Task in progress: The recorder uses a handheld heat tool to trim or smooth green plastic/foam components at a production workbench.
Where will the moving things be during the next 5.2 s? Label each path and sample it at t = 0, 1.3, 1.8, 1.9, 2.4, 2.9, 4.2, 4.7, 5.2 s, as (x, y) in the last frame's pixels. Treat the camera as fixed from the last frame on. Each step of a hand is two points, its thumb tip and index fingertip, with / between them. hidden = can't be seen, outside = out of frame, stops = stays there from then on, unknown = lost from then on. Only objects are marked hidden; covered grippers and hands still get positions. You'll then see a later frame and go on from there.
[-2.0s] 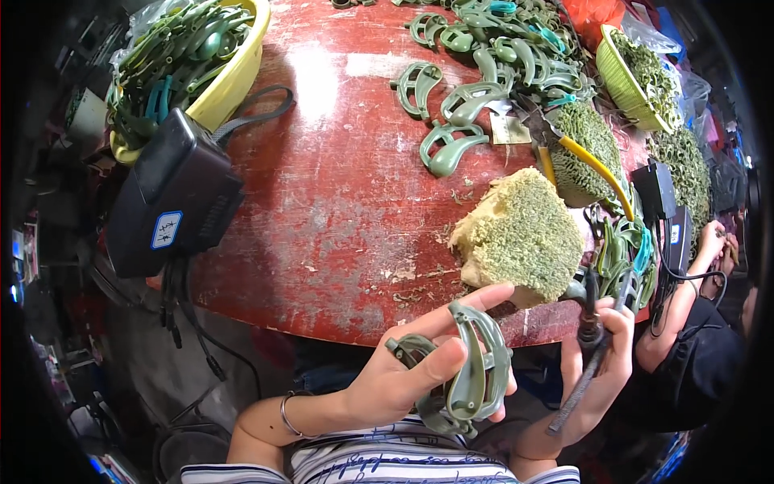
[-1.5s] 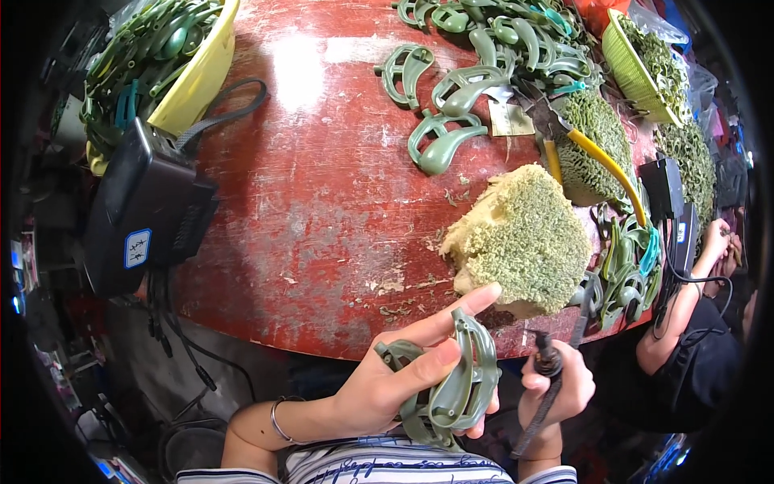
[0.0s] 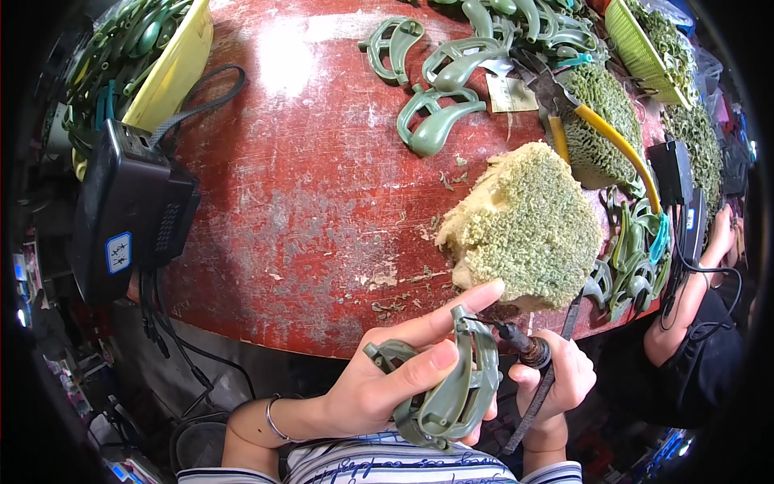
black handheld heat tool: (532, 351) (585, 359) (593, 414) (611, 418) (636, 395) (594, 456) (605, 440) (581, 454) (605, 423)
flat metal file blade: (550, 373) (587, 383) (598, 389) (600, 387) (621, 377) (579, 431) (592, 417) (582, 427) (606, 401)
bunch of green plastic parts: hidden (434, 384) (439, 373) (427, 375) (445, 404) (390, 374) (473, 398) (404, 365) (455, 400)
right hand: (491, 368)/(537, 334) (552, 375)/(576, 345) (565, 434)/(563, 390) (558, 414)/(569, 393) (620, 369)/(595, 357) (549, 430)/(538, 408) (579, 427)/(561, 394) (541, 418)/(536, 397) (587, 406)/(561, 374)

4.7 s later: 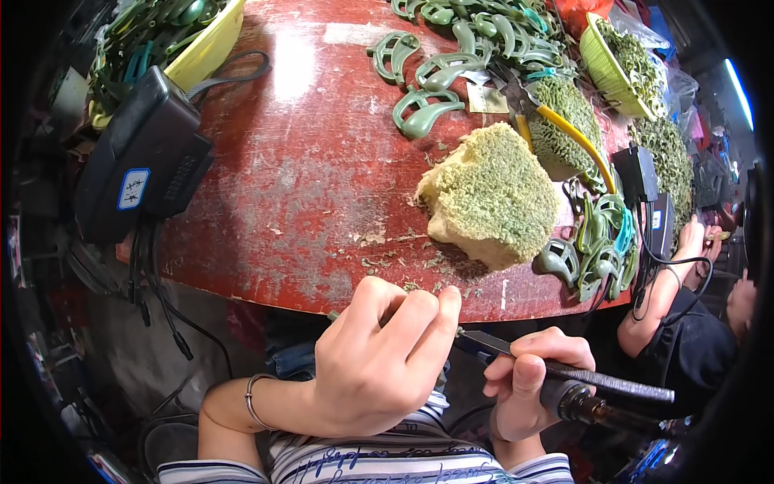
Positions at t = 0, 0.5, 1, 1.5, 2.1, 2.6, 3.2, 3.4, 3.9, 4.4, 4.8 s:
black handheld heat tool: (571, 399) (588, 370) (599, 338) (578, 346) (548, 347) (551, 342) (556, 347) (576, 351) (598, 401) (593, 405) (595, 409)
flat metal file blade: (566, 370) (584, 347) (599, 318) (579, 326) (552, 311) (545, 304) (537, 315) (569, 326) (585, 376) (584, 380) (590, 383)
bunch of green plastic parts: (389, 317) (438, 352) (388, 195) (333, 134) (386, 283) (405, 320) (412, 350) (417, 375) (432, 379) (438, 384) (431, 368)
curved green plastic part: (426, 113) (426, 113) (426, 113) (445, 162) (476, 260) (467, 284) (465, 322) (450, 322) (452, 320) (453, 325) (457, 326)
left hand: (419, 335)/(452, 291) (469, 355)/(496, 320) (455, 157)/(445, 154) (410, 119)/(400, 102) (468, 264)/(440, 261) (469, 354)/(484, 263) (490, 358)/(501, 274) (502, 353)/(484, 266) (500, 352)/(456, 252) (499, 352)/(465, 263) (506, 367)/(466, 263)
right hand: (523, 360)/(515, 347) (566, 346)/(536, 329) (592, 307)/(562, 302) (562, 320)/(536, 311) (506, 322)/(488, 296) (505, 326)/(488, 343) (507, 352)/(480, 329) (554, 339)/(516, 362) (589, 384)/(562, 365) (586, 393)/(563, 359) (577, 384)/(563, 359)

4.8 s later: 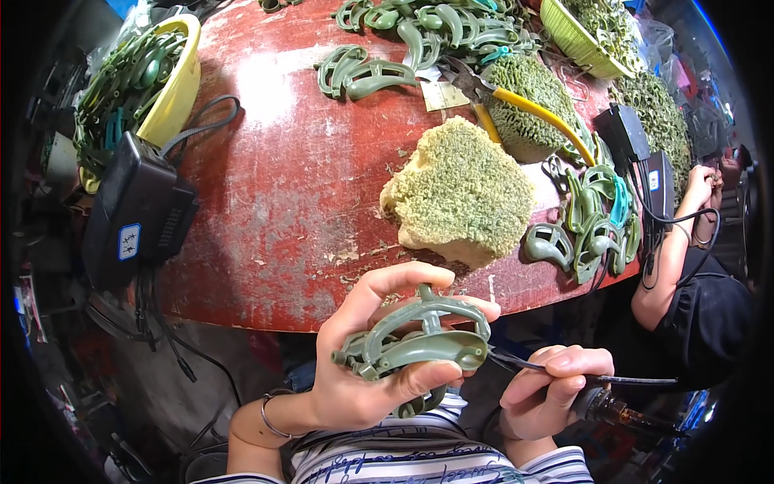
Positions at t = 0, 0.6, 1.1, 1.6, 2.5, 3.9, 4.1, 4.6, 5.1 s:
black handheld heat tool: (593, 404) (602, 379) (605, 385) (613, 365) (607, 332) (600, 361) (593, 375) (576, 387) (573, 376)
flat metal file blade: (584, 378) (593, 350) (592, 357) (591, 327) (583, 309) (578, 330) (567, 347) (560, 360) (559, 348)
bunch of green plastic parts: (399, 378) (395, 368) (390, 380) (396, 376) (298, 230) (373, 318) (378, 334) (371, 345) (375, 338)
curved green plastic part: (423, 335) (439, 331) (445, 340) (451, 356) (334, 170) hidden hidden hidden hidden
curved green plastic part: (379, 79) (379, 79) (379, 79) (379, 79) (379, 79) (421, 249) (415, 275) (400, 285) (399, 278)
left hand: (471, 374)/(431, 270) (449, 346)/(453, 263) (434, 330)/(480, 281) (454, 359)/(465, 266) (248, 122)/(338, 106) (417, 264)/(402, 188) (411, 300)/(386, 214) (391, 308)/(383, 227) (388, 293)/(383, 224)
right hand: (569, 379)/(553, 353) (603, 349)/(573, 330) (619, 351)/(584, 344) (601, 322)/(589, 313) (585, 295)/(558, 294) (583, 332)/(545, 302) (572, 353)/(543, 331) (557, 373)/(538, 339) (560, 351)/(539, 321)

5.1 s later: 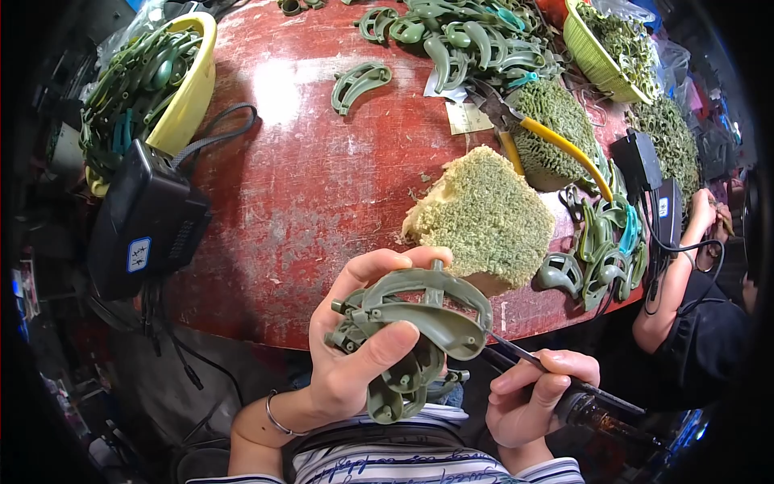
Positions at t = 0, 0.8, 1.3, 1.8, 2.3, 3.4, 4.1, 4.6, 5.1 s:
black handheld heat tool: (576, 407) (584, 420) (582, 419) (592, 398) (576, 345) (507, 346) stops
flat metal file blade: (566, 380) (572, 394) (572, 387) (590, 365) (579, 365) (529, 358) stops
bunch of green plastic parts: (397, 369) (407, 376) (400, 375) (392, 384) (388, 384) (391, 375) (386, 374) stops
curved green plastic part: (423, 312) (437, 315) (435, 317) (443, 335) (448, 360) (442, 363) (437, 363) stops
left hand: (414, 329)/(408, 255) (424, 327)/(427, 260) (416, 325)/(427, 262) (421, 334)/(443, 276) (431, 331)/(473, 311) (429, 331)/(458, 306) (425, 330)/(452, 301) stops
right hand: (567, 385)/(549, 353) (582, 403)/(560, 373) (573, 395)/(556, 362) (597, 367)/(584, 335) (540, 342)/(574, 321) (470, 367)/(509, 334) unknown

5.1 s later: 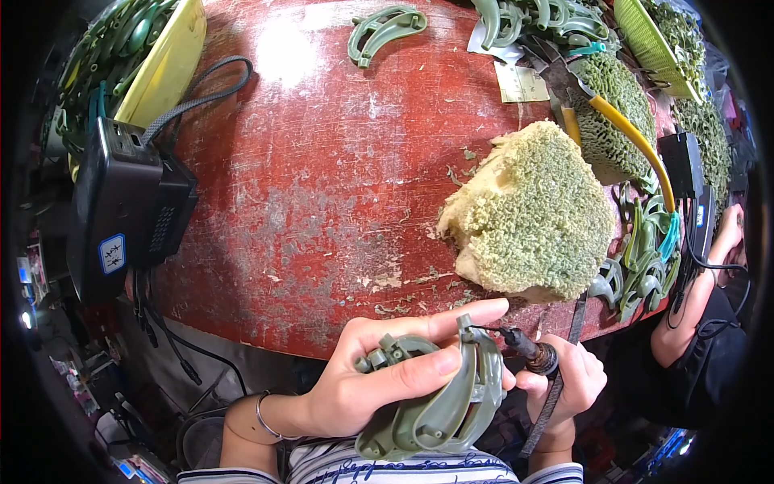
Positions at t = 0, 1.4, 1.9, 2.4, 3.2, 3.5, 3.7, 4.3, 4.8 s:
black handheld heat tool: (539, 357) (541, 359) (541, 357) (543, 358) (571, 354) (592, 324) (585, 322) (596, 344) (568, 345)
flat metal file blade: (559, 379) (560, 377) (562, 377) (562, 377) (582, 364) (601, 354) (595, 354) (603, 363) (578, 362)
bunch of green plastic parts: (402, 399) (406, 399) (404, 400) (404, 400) (404, 398) (421, 394) (417, 397) (366, 385) (379, 113)
curved green plastic part: (462, 387) (466, 385) (465, 386) (466, 386) (466, 384) (477, 387) (472, 369) (371, 372) hidden
left hand: (454, 357)/(489, 310) (459, 355)/(492, 310) (458, 356)/(491, 311) (458, 355)/(492, 311) (459, 353)/(493, 308) (469, 376)/(489, 303) (461, 387)/(489, 317) (356, 315)/(447, 289) (388, 40)/(360, 36)
right hand: (495, 377)/(542, 339) (497, 377)/(545, 340) (497, 375)/(545, 340) (498, 376)/(546, 340) (535, 367)/(560, 342) (565, 330)/(590, 324) (561, 330)/(588, 322) (566, 359)/(584, 331) (539, 366)/(552, 336)

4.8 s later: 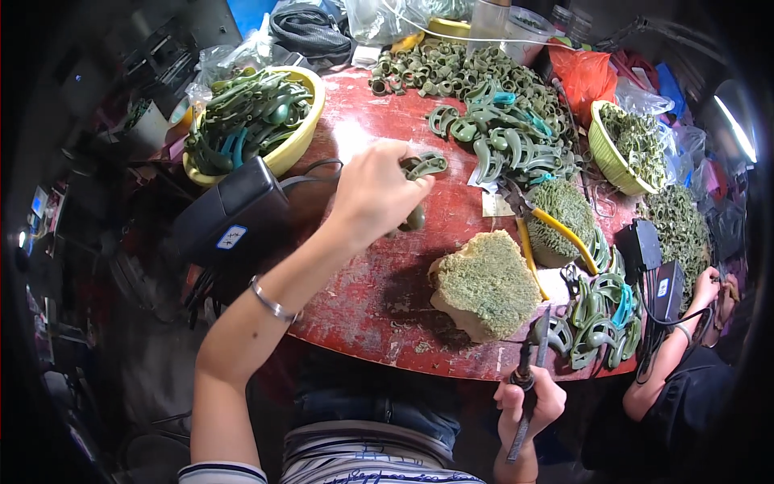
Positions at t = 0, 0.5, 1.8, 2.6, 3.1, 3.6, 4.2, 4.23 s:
black handheld heat tool: (522, 376) (531, 377) (539, 368) (566, 416) (556, 424) (557, 427) (568, 428) (567, 428)
flat metal file blade: (532, 390) (537, 394) (524, 371) (544, 398) (542, 401) (546, 402) (549, 408) (548, 409)
bunch of green plastic parts: (411, 215) (396, 238) (427, 391) (428, 396) (427, 399) (426, 399) (426, 405) (426, 405)
curved green plastic part: (423, 166) (425, 218) (447, 361) (442, 348) (441, 346) (440, 348) (440, 356) (440, 357)
left hand: (422, 177)/(408, 172) (404, 231)/(394, 213) (461, 400)/(481, 329) (456, 369)/(468, 322) (451, 363)/(470, 321) (448, 367)/(472, 326) (457, 375)/(470, 337) (458, 375)/(470, 337)
right hand: (497, 386)/(512, 373) (508, 385)/(513, 370) (506, 367)/(499, 375) (548, 402)/(530, 390) (533, 410)/(531, 390) (537, 408)/(537, 389) (542, 415)/(539, 398) (542, 418)/(537, 401)

